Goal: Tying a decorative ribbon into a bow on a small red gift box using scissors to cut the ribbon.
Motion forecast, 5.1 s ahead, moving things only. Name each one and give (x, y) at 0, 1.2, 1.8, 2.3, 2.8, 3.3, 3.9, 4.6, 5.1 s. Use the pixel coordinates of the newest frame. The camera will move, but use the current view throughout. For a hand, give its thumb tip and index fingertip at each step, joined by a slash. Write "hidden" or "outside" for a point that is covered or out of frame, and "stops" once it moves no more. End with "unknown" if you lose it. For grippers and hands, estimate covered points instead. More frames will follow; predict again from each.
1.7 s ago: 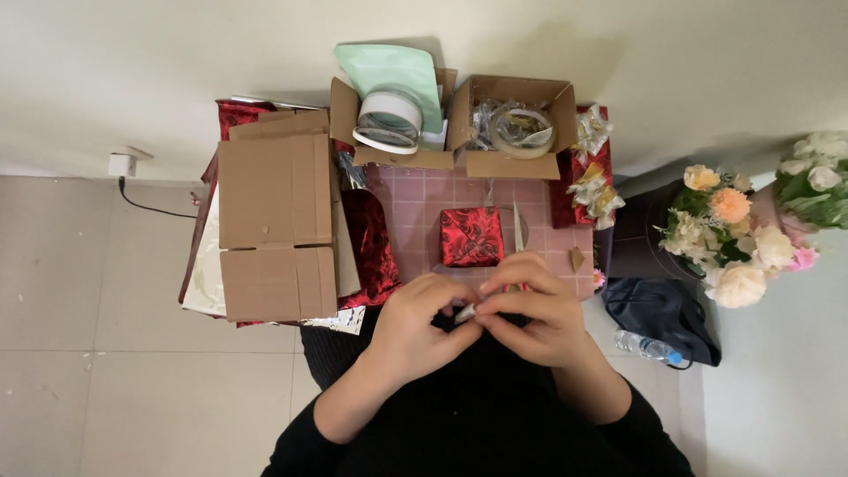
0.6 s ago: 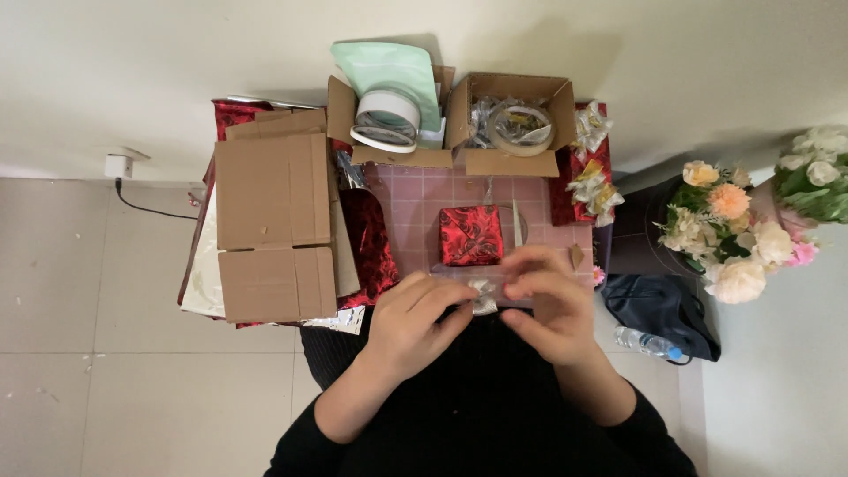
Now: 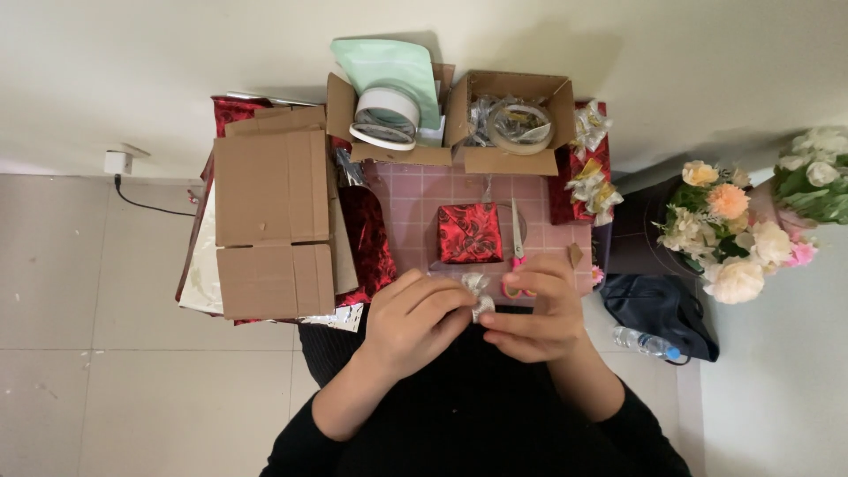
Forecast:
silver ribbon bow: (478, 297) (463, 231) (455, 215) stops
clear tape roll: (507, 223) (507, 223) (507, 223) (507, 223) (507, 219) (548, 218) (518, 295) (507, 304) (494, 300)
left hand: (473, 294)/(472, 300) (456, 221)/(434, 216) (447, 210)/(431, 198) (444, 215)/(423, 191) (462, 245)/(449, 235) (486, 295)/(477, 286) (550, 325)/(534, 259) (513, 317)/(525, 291) (502, 319)/(528, 303)
right hand: (486, 334)/(486, 323) (475, 223)/(475, 212) (491, 211)/(489, 183) (502, 246)/(501, 226) (496, 243)/(493, 229) (564, 251)/(552, 251) (562, 329)/(527, 323) (541, 334)/(523, 335) (527, 329)/(513, 345)

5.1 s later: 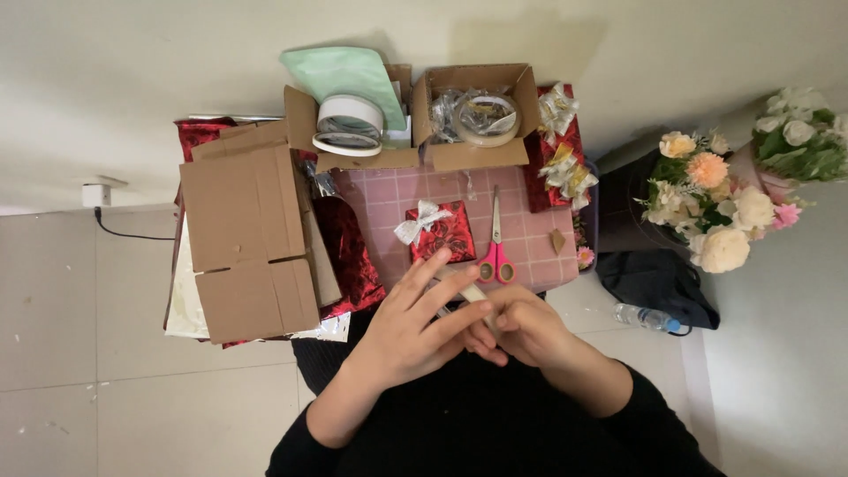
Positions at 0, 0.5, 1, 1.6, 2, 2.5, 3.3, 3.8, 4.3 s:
clear tape roll: (470, 299) (463, 299) (457, 307) (453, 307) (454, 309) (456, 309) (432, 355) stops
left hand: (476, 319)/(495, 302) (470, 320)/(488, 306) (471, 331)/(475, 298) (473, 334)/(468, 299) (467, 337)/(472, 302) (467, 343)/(474, 303) (416, 404)/(418, 301) (408, 392)/(421, 293) (408, 392)/(424, 293)
right hand: (500, 327)/(489, 344) (491, 326)/(484, 345) (479, 344)/(459, 339) (470, 339)/(456, 346) (470, 337)/(458, 349) (473, 339)/(460, 349) (475, 354)/(463, 351) (486, 349)/(470, 352) (485, 354)/(474, 352)

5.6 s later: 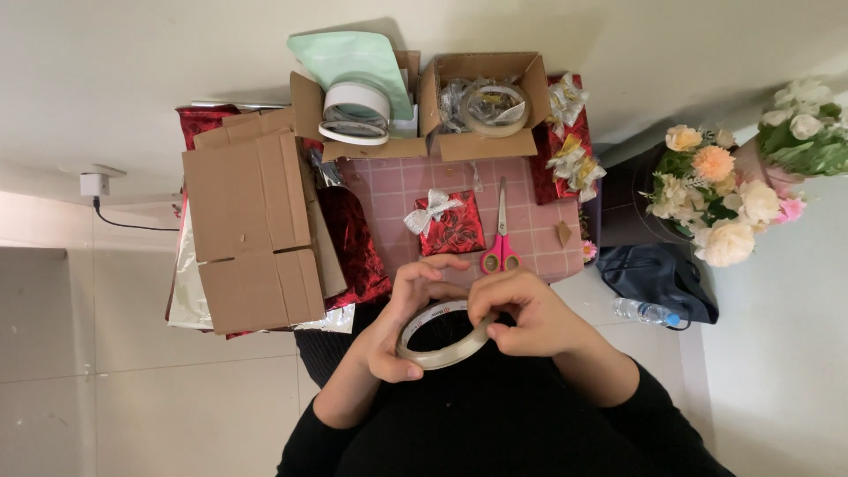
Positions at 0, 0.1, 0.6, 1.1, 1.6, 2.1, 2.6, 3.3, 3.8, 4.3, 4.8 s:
clear tape roll: (445, 334) (445, 335) (445, 329) (454, 330) (449, 329) (458, 355) (466, 347) (478, 370) (516, 324) (535, 311) (526, 320)
pink-handled scissors: (502, 235) (502, 235) (502, 235) (502, 235) (502, 235) (502, 235) (502, 235) (502, 235) (502, 235) (505, 233) (538, 268)
left hand: (419, 382)/(438, 280) (420, 384)/(440, 279) (442, 384)/(445, 290) (466, 379)/(457, 301) (463, 373)/(454, 312) (457, 410)/(460, 337) (461, 405)/(466, 317) (447, 420)/(516, 293) (499, 371)/(544, 260) (523, 360)/(557, 249) (504, 375)/(550, 257)
right hand: (483, 333)/(475, 332) (484, 336)/(476, 334) (500, 323)/(493, 305) (499, 324)/(493, 316) (492, 318)/(492, 313) (500, 300)/(500, 300) (497, 294)/(502, 292) (521, 270)/(542, 260) (540, 254)/(542, 249) (508, 255)/(512, 238) (560, 293)/(557, 266)

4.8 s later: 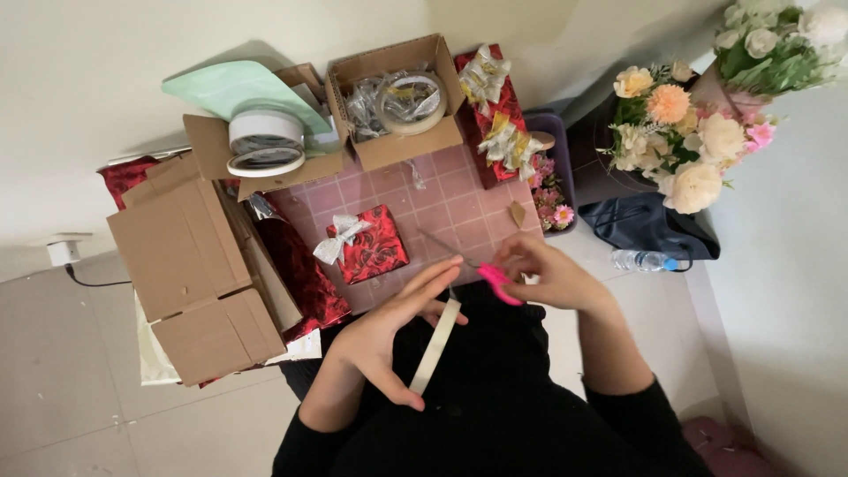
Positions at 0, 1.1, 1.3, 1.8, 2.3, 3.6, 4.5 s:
clear tape roll: (436, 347) (470, 324) (475, 279) (463, 266) (460, 259) hidden (410, 285)
pink-handled scissors: (477, 268) (491, 271) (466, 238) (450, 223) (440, 250) stops
piece of clear tape: hidden hidden hidden hidden hidden (358, 346) (358, 290)
left hand: (419, 410)/(456, 272) (473, 381)/(478, 257) (494, 335)/(470, 221) (488, 307)/(450, 218) (481, 294)/(446, 221) (373, 355)/(378, 337) (313, 325)/(300, 305)
right hand: (502, 290)/(494, 264) (509, 307)/(497, 278) (470, 276)/(483, 234) (469, 257)/(470, 241) (485, 240)/(479, 237) (365, 356)/(345, 357) (361, 291)/(378, 290)

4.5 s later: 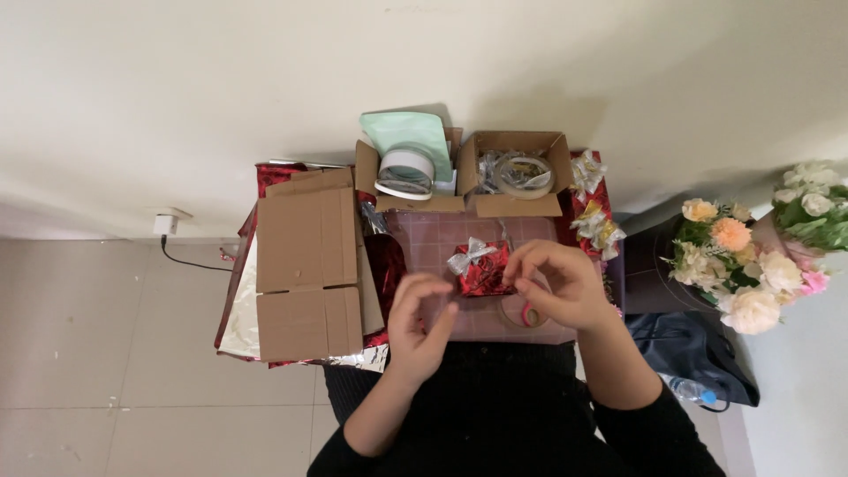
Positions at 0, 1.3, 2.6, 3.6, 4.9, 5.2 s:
silver ribbon bow: (470, 256) (457, 263) (463, 267) (470, 263) (429, 272) (429, 272)
piece of clear tape: (510, 282) (470, 256) (473, 254) (493, 262) (498, 315) (500, 333)
left hand: (458, 305)/(452, 286) (465, 269)/(460, 261) (467, 275)/(463, 263) (469, 276)/(469, 262) (495, 317)/(497, 312) (498, 343)/(499, 346)
right hand: (513, 284)/(527, 286) (476, 261)/(474, 255) (477, 256)/(474, 241) (502, 263)/(505, 242) (505, 320)/(514, 285) (505, 342)/(509, 327)

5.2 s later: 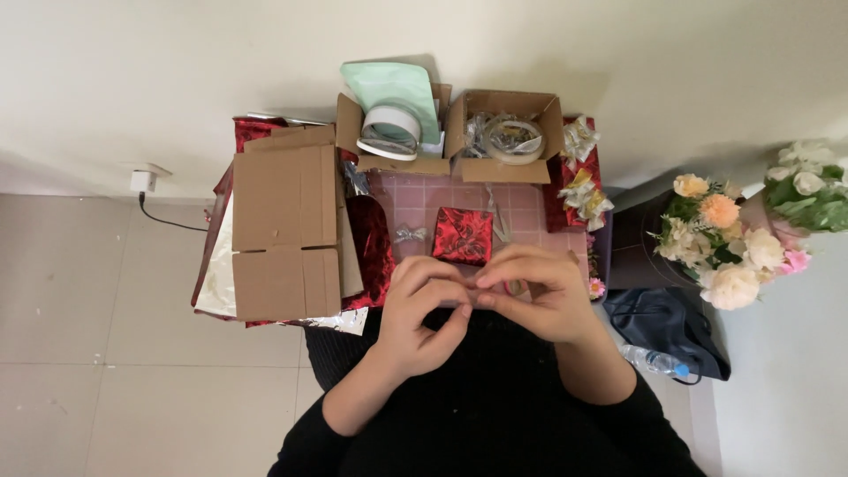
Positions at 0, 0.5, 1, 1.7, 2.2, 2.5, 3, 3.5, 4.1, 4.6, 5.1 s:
silver ribbon bow: (411, 235) (411, 235) (411, 235) (413, 225) (415, 206) (418, 194) (440, 199) (449, 200) (437, 205) stops
piece of clear tape: (472, 291) (467, 313) (434, 299) (436, 171) (481, 164) (488, 169) (452, 185) hidden hidden hidden hidden
left hand: (469, 302)/(469, 305) (460, 323)/(456, 331) (425, 313)/(421, 320) (400, 237)/(406, 222) (407, 219)/(405, 210) (430, 209)/(426, 190) (454, 206)/(447, 189) (443, 210)/(441, 198) stops
right hand: (476, 301)/(480, 286) (493, 329)/(487, 278) (446, 290)/(441, 289) (437, 175)/(450, 168) (486, 168)/(500, 152) (496, 177)/(512, 153) (454, 196)/(487, 164) (467, 185)/(477, 156) (461, 209)/(447, 198) (457, 205)/(447, 194) (458, 205)/(441, 198)

